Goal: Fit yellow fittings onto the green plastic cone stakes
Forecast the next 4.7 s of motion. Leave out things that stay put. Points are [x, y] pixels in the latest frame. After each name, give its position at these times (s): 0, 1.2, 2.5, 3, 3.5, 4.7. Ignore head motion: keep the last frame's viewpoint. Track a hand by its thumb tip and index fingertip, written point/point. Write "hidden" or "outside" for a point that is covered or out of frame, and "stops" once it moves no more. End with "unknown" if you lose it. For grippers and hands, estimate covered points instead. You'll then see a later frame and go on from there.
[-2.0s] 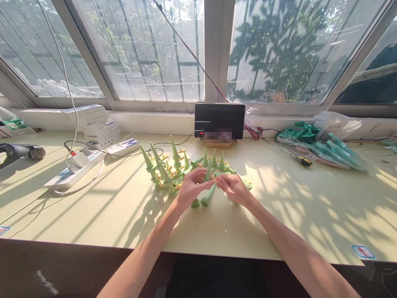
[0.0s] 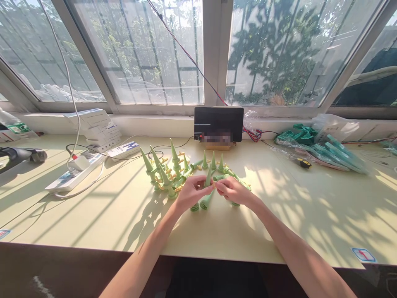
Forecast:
green plastic cone stake: [208, 178] [208, 178] [206, 177] [208, 186] [221, 192] [220, 200]
green plastic cone stake: [207, 200] [207, 200] [207, 200] [207, 200] [207, 200] [212, 190]
left hand: [217, 187]/[216, 187] [214, 185]/[214, 185] [215, 184]/[215, 184] [212, 176]/[212, 183] [211, 182]/[211, 185] [210, 195]/[215, 191]
right hand: [213, 184]/[225, 195] [215, 185]/[223, 195] [215, 181]/[216, 191] [217, 180]/[217, 182] [227, 185]/[231, 192] [228, 183]/[230, 190]

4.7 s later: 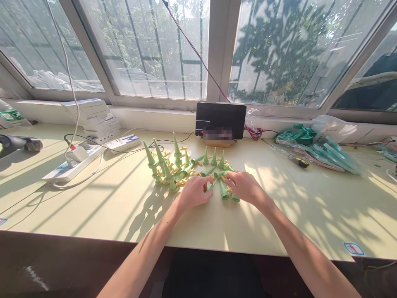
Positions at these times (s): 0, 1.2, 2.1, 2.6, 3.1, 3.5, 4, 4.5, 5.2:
green plastic cone stake: [213, 185] [220, 179] [200, 155] [200, 153] [200, 155] [197, 156] [207, 159] [210, 162] [212, 165]
left hand: [210, 190]/[215, 187] [219, 185]/[220, 179] [198, 162]/[200, 155] [197, 161]/[198, 156] [199, 162]/[199, 157] [198, 163]/[198, 157] [208, 168]/[209, 166] [212, 172]/[213, 168] [214, 173]/[216, 170]
right hand: [228, 179]/[230, 186] [224, 167]/[223, 171] [211, 173]/[209, 176] [199, 171]/[198, 174] [200, 174]/[199, 178] [200, 178]/[200, 179] [219, 169]/[219, 166] [221, 167]/[223, 167] [220, 169]/[221, 171]

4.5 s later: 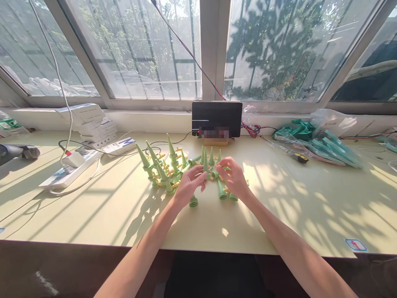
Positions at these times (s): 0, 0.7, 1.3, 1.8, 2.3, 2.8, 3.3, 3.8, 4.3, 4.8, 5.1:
green plastic cone stake: [205, 162] [208, 165] [206, 165] [206, 166] [209, 166] [206, 165] [209, 165] [210, 165] [208, 165] [211, 168] [209, 165]
right hand: [217, 167]/[220, 167] [216, 169]/[217, 171] [215, 170]/[216, 172] [214, 174]/[213, 176] [215, 173]/[215, 179] [214, 172]/[213, 176] [213, 173]/[217, 185] [212, 172]/[217, 184] [214, 174]/[219, 184] [212, 173]/[217, 183] [212, 170]/[214, 183]

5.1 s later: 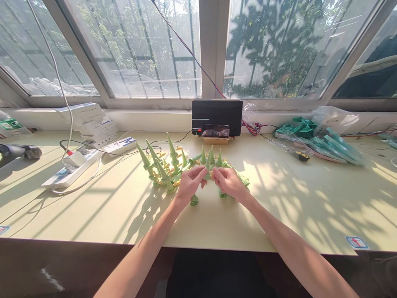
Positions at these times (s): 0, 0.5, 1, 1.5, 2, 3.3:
green plastic cone stake: [209, 163] [210, 165] [212, 167] [211, 165] [210, 165] [201, 177]
left hand: [209, 169]/[213, 171] [210, 170]/[212, 173] [213, 175]/[215, 171] [211, 172]/[215, 172] [211, 172]/[210, 182] [202, 180]/[203, 173]
right hand: [212, 169]/[215, 181] [214, 173]/[214, 181] [213, 172]/[216, 180] [214, 172]/[219, 184] [209, 176]/[213, 180] [218, 168]/[225, 178]

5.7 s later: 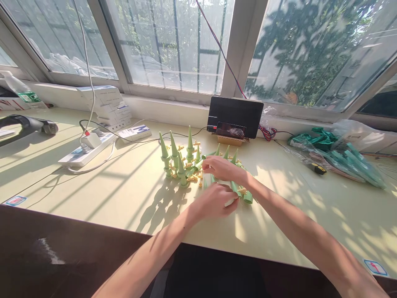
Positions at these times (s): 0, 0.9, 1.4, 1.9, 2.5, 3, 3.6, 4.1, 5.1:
green plastic cone stake: hidden [213, 181] [211, 174] [217, 165] [221, 164] [221, 165] stops
small yellow fitting: hidden hidden [239, 165] [231, 173] [227, 174] stops
left hand: [235, 199]/[229, 208] [220, 182]/[216, 181] [216, 173]/[214, 171] [219, 168]/[216, 162] [224, 171]/[221, 166] [225, 172]/[223, 170] stops
right hand: [206, 170]/[207, 175] [241, 168]/[238, 169] [240, 169]/[236, 170] [233, 175]/[231, 175] [231, 176]/[228, 176] [231, 175]/[228, 176] [234, 172]/[232, 183] [234, 173]/[231, 182] [231, 176]/[230, 180]

